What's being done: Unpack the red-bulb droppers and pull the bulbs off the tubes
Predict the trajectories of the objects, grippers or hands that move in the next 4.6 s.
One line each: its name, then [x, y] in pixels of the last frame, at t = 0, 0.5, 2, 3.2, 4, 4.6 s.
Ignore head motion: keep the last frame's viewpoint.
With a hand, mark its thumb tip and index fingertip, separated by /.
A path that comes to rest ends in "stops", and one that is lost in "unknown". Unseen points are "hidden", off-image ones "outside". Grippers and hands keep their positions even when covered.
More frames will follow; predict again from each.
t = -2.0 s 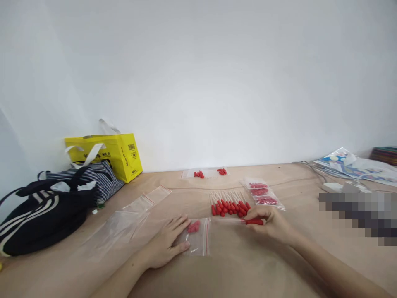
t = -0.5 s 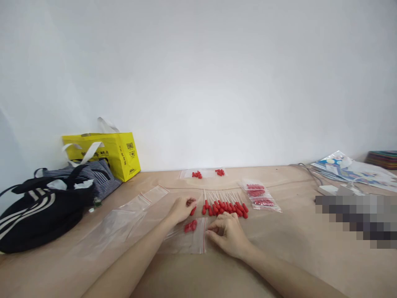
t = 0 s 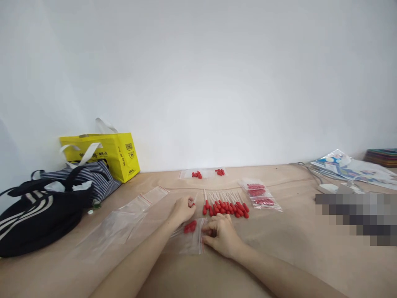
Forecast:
clear zip bag: [184, 237] [185, 236] [185, 243] [185, 245] [182, 240] [144, 215]
bunch of red-bulb droppers: [193, 204] [202, 202] [202, 202] [202, 202] [202, 202] hidden
bunch of red-bulb droppers: [186, 228] [186, 228] [200, 241] [218, 196] [215, 203] hidden
left hand: [194, 207]/[195, 201] [193, 212]/[195, 213] [188, 241]/[195, 232] [177, 238]/[175, 225] [173, 231]/[173, 224] [137, 211]/[134, 203]
right hand: [203, 239]/[204, 239] [204, 239]/[204, 240] [211, 247]/[207, 240] [223, 200]/[223, 201] [209, 197]/[213, 201] [238, 211]/[240, 218]

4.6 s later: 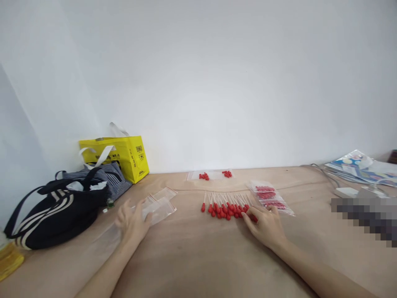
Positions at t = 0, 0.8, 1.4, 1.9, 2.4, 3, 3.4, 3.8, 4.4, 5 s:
clear zip bag: [263, 190] [262, 188] [260, 181] [215, 240] [215, 245] [210, 249] stops
bunch of red-bulb droppers: hidden hidden [263, 181] [216, 244] [215, 248] [212, 252] stops
left hand: [147, 210]/[144, 202] [206, 202]/[209, 203] [206, 206]/[207, 209] [185, 205]/[192, 211] [212, 241]/[213, 232] [222, 232]/[235, 232] [220, 232]/[225, 238] [219, 231]/[224, 237] [221, 228]/[224, 237] [220, 227]/[224, 235]
right hand: [247, 214]/[249, 221] [274, 195]/[272, 193] [271, 179]/[271, 180] [235, 233]/[233, 238] [234, 228]/[239, 240] [223, 237]/[230, 244] [226, 231]/[229, 244] [228, 232]/[230, 243] [226, 232]/[228, 244] [226, 232]/[226, 245]

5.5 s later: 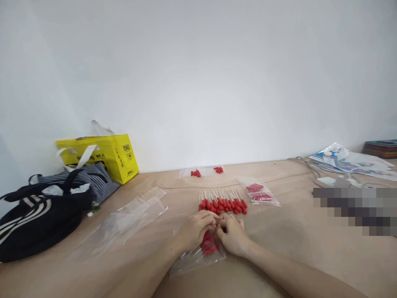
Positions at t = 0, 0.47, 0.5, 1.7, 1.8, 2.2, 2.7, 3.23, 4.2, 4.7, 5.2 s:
clear zip bag: [200, 249] [201, 250] [201, 250] [202, 236] [201, 236] [201, 236] [201, 237] [202, 237] [198, 237] stops
bunch of red-bulb droppers: [205, 249] [206, 249] [206, 249] [205, 237] [205, 237] [204, 236] [206, 237] [230, 220] [196, 216] [195, 210] [194, 205]
left hand: [210, 224]/[214, 233] [210, 268]/[214, 231] [209, 271]/[214, 234] [205, 249]/[205, 221] [205, 248]/[206, 222] [206, 249]/[208, 223] [205, 250]/[207, 224] [203, 249]/[206, 222] [204, 208]/[204, 214] unknown
right hand: [221, 228]/[219, 235] [220, 237]/[218, 237] [219, 239]/[217, 240] [211, 250]/[210, 237] [210, 248]/[210, 236] [212, 249]/[214, 236] [212, 248]/[210, 241] [236, 221]/[231, 218] [217, 231]/[206, 217] [220, 228]/[218, 232] [227, 226]/[222, 230]

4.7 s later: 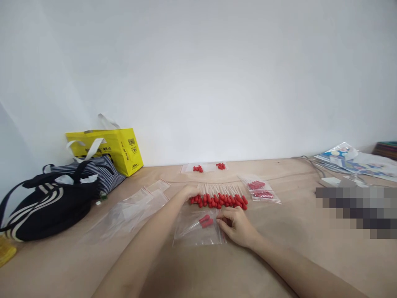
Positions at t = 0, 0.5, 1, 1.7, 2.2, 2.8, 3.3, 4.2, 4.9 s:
bunch of red-bulb droppers: [201, 223] [201, 223] [201, 223] [204, 229] [205, 229] [223, 218] [218, 205] [191, 199] [192, 199]
right hand: [219, 221]/[218, 225] [227, 219]/[221, 223] [225, 221]/[220, 224] [215, 227]/[216, 226] [212, 234]/[214, 227] [229, 219]/[227, 215] [227, 212]/[221, 207] [221, 223]/[216, 224] [223, 219]/[222, 223]

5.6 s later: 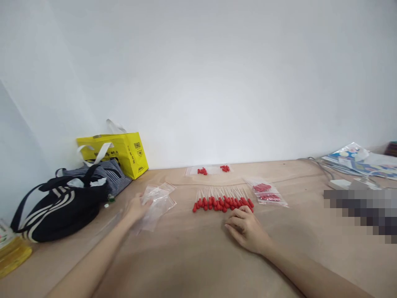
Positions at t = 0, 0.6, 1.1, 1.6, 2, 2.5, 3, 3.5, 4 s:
clear zip bag: [154, 204] [146, 213] [143, 215] stops
clear zip bag: [260, 188] [259, 189] [257, 187] [239, 207] [213, 237] [212, 230] [210, 232] stops
bunch of red-bulb droppers: hidden hidden [257, 185] [239, 207] [215, 238] [215, 231] [214, 235] stops
left hand: [153, 199]/[146, 194] [162, 204]/[164, 198] [204, 230]/[206, 217] [199, 220]/[201, 208] [210, 244]/[211, 215] [215, 231]/[216, 218] [222, 219]/[228, 222] [223, 220]/[224, 224] [219, 217]/[222, 221]
right hand: [229, 225]/[227, 229] [258, 187]/[262, 186] [266, 186]/[268, 188] unknown

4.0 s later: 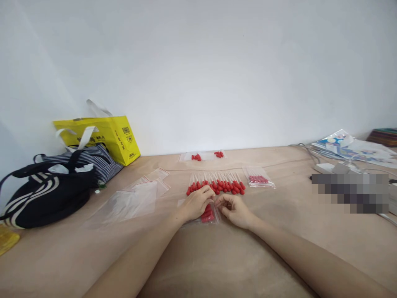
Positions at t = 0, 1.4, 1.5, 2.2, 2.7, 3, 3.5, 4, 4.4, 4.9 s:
bunch of red-bulb droppers: [204, 214] [206, 214] [207, 213] [207, 214] [206, 214] [206, 214] [215, 213] [230, 198] [236, 177] [187, 185]
left hand: [211, 199]/[213, 203] [203, 209]/[209, 199] [203, 215]/[207, 198] [203, 226]/[207, 202] [203, 225]/[207, 202] [202, 225]/[206, 202] [202, 225]/[207, 203] [202, 225]/[206, 203] [210, 207]/[212, 202] [196, 182]/[195, 189]
right hand: [223, 210]/[216, 209] [225, 207]/[219, 209] [227, 208]/[217, 210] [215, 224]/[212, 210] [217, 226]/[217, 215] [214, 229]/[211, 212] [221, 223]/[221, 216] [235, 198]/[235, 193] [240, 182]/[242, 180] [223, 210]/[214, 202]

